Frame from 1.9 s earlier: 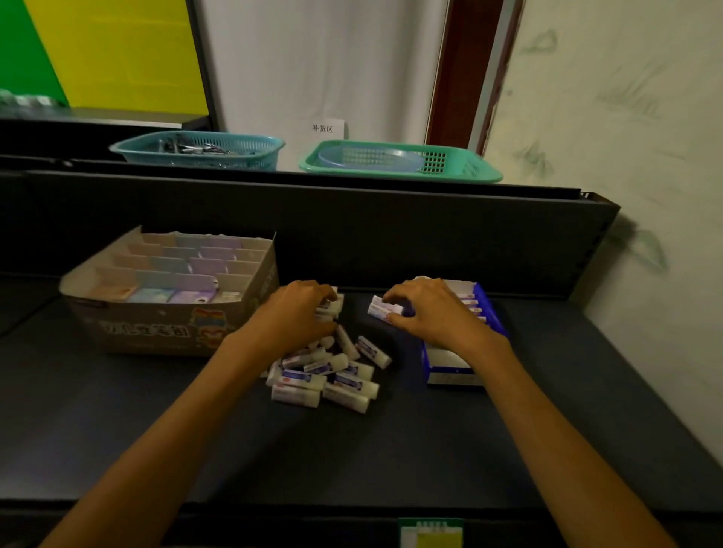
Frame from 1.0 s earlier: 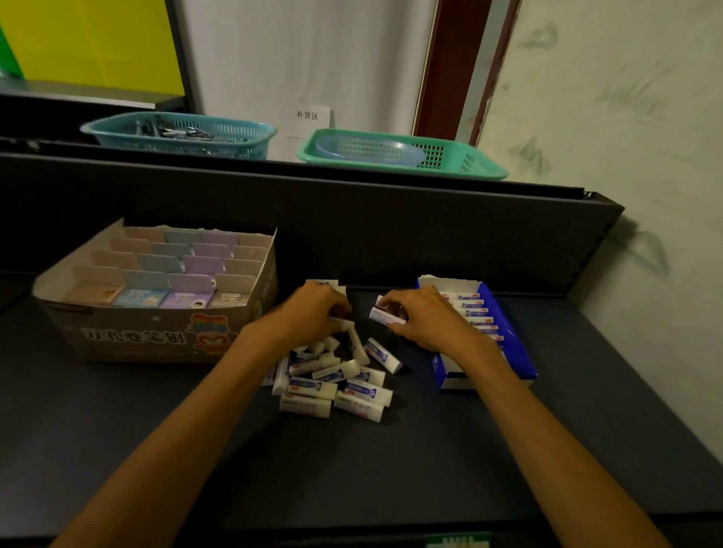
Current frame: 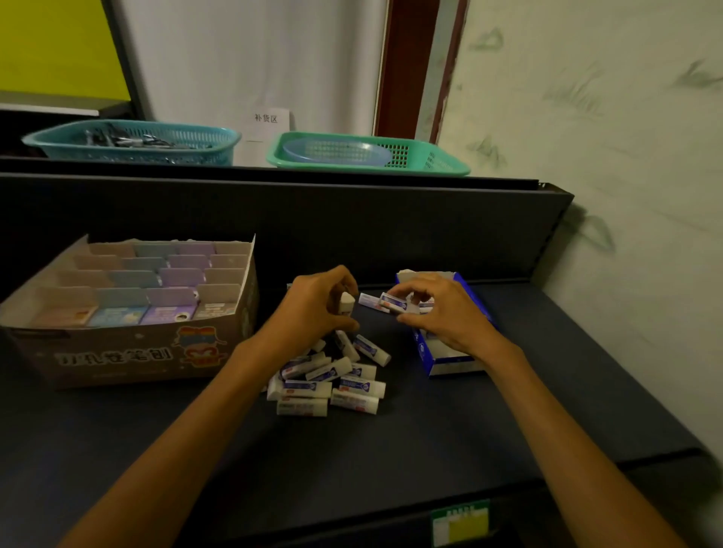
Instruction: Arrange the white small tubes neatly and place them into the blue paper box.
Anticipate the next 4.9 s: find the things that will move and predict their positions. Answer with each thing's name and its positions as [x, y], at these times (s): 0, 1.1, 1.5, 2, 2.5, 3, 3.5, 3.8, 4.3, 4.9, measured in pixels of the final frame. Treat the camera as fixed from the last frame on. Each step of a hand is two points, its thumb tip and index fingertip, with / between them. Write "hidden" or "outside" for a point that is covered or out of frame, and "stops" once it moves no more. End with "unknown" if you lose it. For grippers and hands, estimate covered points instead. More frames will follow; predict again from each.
small white tube: [346, 302] [429, 298] [442, 302] [447, 324] [441, 338] stops
small white tube: [398, 303] [478, 290] [490, 291] [474, 312] [476, 335] [473, 336] [472, 337] [472, 338] [470, 337] hidden
left hand: [356, 320]/[357, 289] [432, 304]/[431, 284] [445, 308]/[444, 287] [447, 326]/[446, 308] [442, 342]/[441, 324] [443, 340]/[443, 320] [446, 338]/[447, 323] [444, 337]/[446, 322] [445, 336]/[447, 322] [346, 315]/[342, 280]
right hand: [398, 317]/[389, 291] [476, 300]/[480, 275] [489, 295]/[487, 267] [475, 315]/[463, 298] [472, 331]/[453, 317] [470, 334]/[458, 325] [472, 332]/[459, 325] [471, 332]/[457, 326] [471, 334]/[458, 326] [396, 302]/[386, 275]

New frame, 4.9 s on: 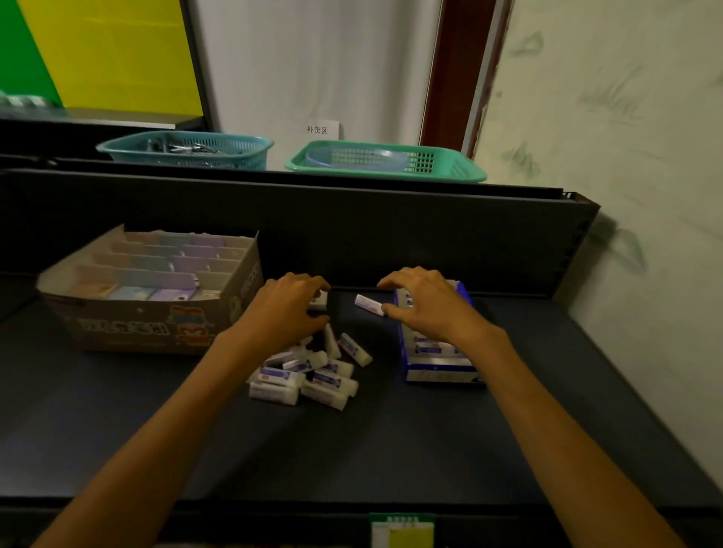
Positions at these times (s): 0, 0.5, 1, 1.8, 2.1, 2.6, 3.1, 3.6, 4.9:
small white tube: [312, 307] [312, 307] [318, 306] [381, 292] [409, 298] [423, 311] [433, 340] [431, 354] [433, 355]
small white tube: [371, 305] [370, 304] [370, 295] [441, 291] [464, 299] [474, 296] [459, 338] [461, 355] [464, 355]
left hand: [330, 312]/[332, 278] [308, 308]/[319, 285] [311, 304]/[329, 292] [389, 301]/[395, 285] [412, 306]/[417, 288] [428, 318]/[432, 299] [435, 344]/[438, 328] [432, 353]/[438, 340] [431, 351]/[437, 339]
right hand: [381, 304]/[376, 277] [368, 307]/[367, 285] [372, 304]/[362, 284] [438, 303]/[434, 281] [463, 309]/[465, 280] [475, 303]/[469, 276] [464, 340]/[450, 323] [459, 356]/[444, 341] [469, 353]/[457, 340]

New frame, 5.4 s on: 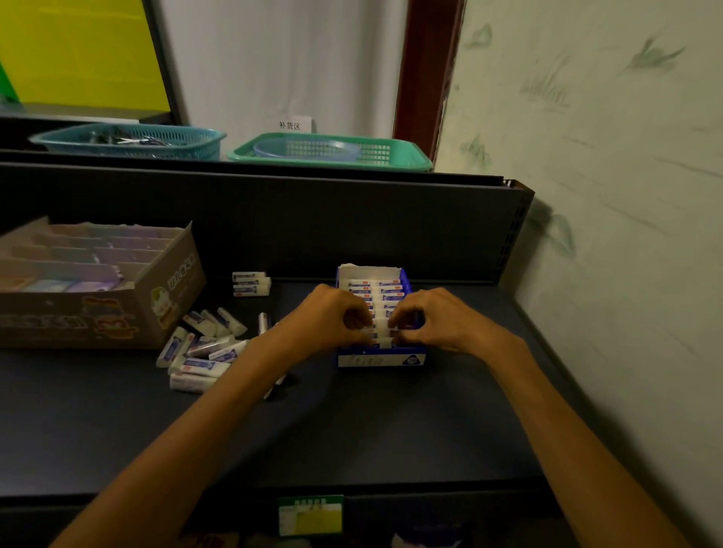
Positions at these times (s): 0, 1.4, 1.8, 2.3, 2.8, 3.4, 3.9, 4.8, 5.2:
small white tube: [251, 290] [262, 298] [260, 305] [281, 289] [322, 272] [345, 292] [352, 302] [369, 340] [364, 343]
small white tube: hidden [298, 330] [297, 313] [329, 281] [374, 284] [397, 292] [403, 291] [403, 336] [399, 342]
left hand: [368, 335]/[371, 318] [248, 299]/[259, 277] [248, 297]/[256, 285] [276, 290]/[282, 281] [321, 285]/[324, 264] [348, 299]/[357, 280] [354, 308]/[360, 287] [366, 340]/[373, 327] [360, 341]/[371, 330]
right hand: [398, 334]/[389, 320] [287, 332]/[284, 311] [288, 317]/[284, 298] [324, 289]/[319, 265] [372, 290]/[367, 266] [394, 302]/[396, 280] [407, 304]/[412, 279] [405, 340]/[397, 326] [405, 342]/[391, 333]

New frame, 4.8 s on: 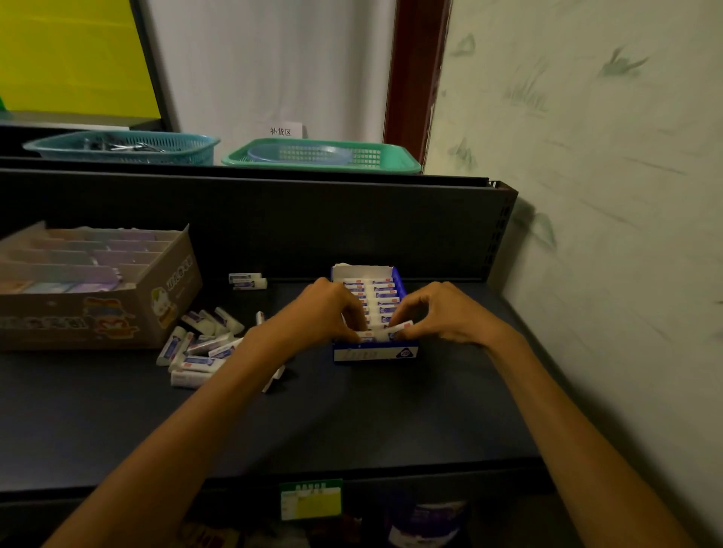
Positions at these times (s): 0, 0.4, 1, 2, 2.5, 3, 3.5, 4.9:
small white tube: [260, 319] [260, 319] [260, 319] [260, 319] [260, 319] [260, 319] [260, 319] [296, 283]
left hand: [360, 334]/[367, 322] [355, 336]/[365, 325] [350, 339]/[361, 332] [355, 337]/[365, 331] [352, 330]/[362, 323] [347, 311]/[352, 299] [246, 302]/[251, 276] [252, 290]/[264, 268]
right hand: [398, 333]/[390, 320] [398, 336]/[385, 327] [399, 333]/[386, 325] [396, 336]/[381, 332] [392, 329]/[382, 323] [379, 314]/[373, 305] [295, 294]/[291, 275] [297, 294]/[289, 273]

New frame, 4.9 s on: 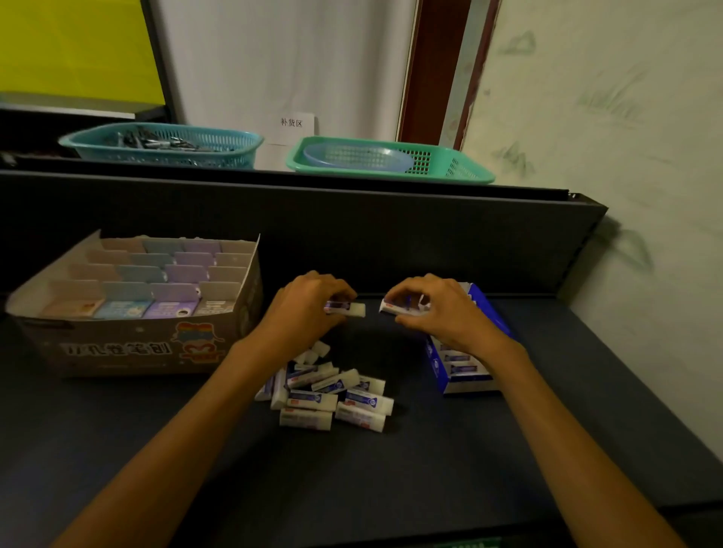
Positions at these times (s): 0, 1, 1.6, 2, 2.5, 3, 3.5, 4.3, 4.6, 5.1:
small white tube: [345, 308] [429, 307] [438, 308] [429, 292] [440, 284] [441, 293] [441, 296] [441, 295] [447, 295] [442, 301]
small white tube: [400, 308] [488, 310] [500, 301] [483, 284] [472, 277] [466, 288] [466, 293] [470, 295] [475, 292] [472, 300]
left hand: [343, 312]/[354, 288] [433, 317]/[437, 294] [434, 312]/[438, 292] [429, 297]/[433, 277] [441, 289]/[443, 275] [441, 290]/[445, 280] [438, 294]/[438, 286] [436, 297]/[438, 288] [438, 297]/[441, 279] [343, 346]/[345, 312]
right hand: [396, 319]/[385, 295] [477, 324]/[474, 299] [491, 312]/[490, 288] [477, 296]/[479, 271] [464, 288]/[457, 267] [459, 295]/[445, 280] [460, 297]/[445, 285] [463, 297]/[450, 288] [460, 292]/[448, 278] [402, 326]/[389, 302]

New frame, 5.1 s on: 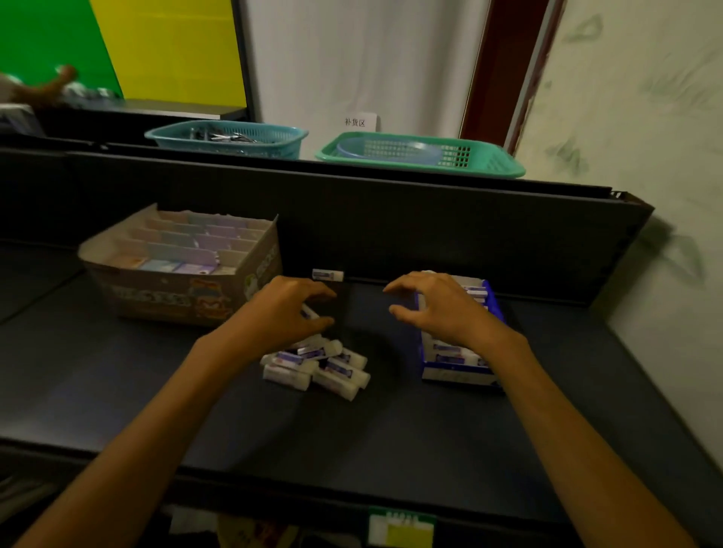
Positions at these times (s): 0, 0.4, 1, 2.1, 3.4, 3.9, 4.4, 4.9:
small white tube: [321, 350] [319, 349] [314, 336] [340, 314] [440, 288] [441, 293] stops
small white tube: [350, 358] [352, 362] [355, 345] [394, 320] [488, 286] [478, 293] stops
left hand: [329, 318]/[338, 289] [315, 358]/[330, 329] [325, 351]/[336, 336] [333, 321]/[346, 301] [444, 294]/[450, 276] [444, 294]/[450, 279] stops
right hand: [390, 308]/[383, 285] [349, 360]/[342, 340] [366, 348]/[358, 333] [393, 315]/[393, 293] [481, 296]/[475, 276] [476, 298]/[465, 283] [469, 300]/[460, 287] [469, 301]/[463, 290]

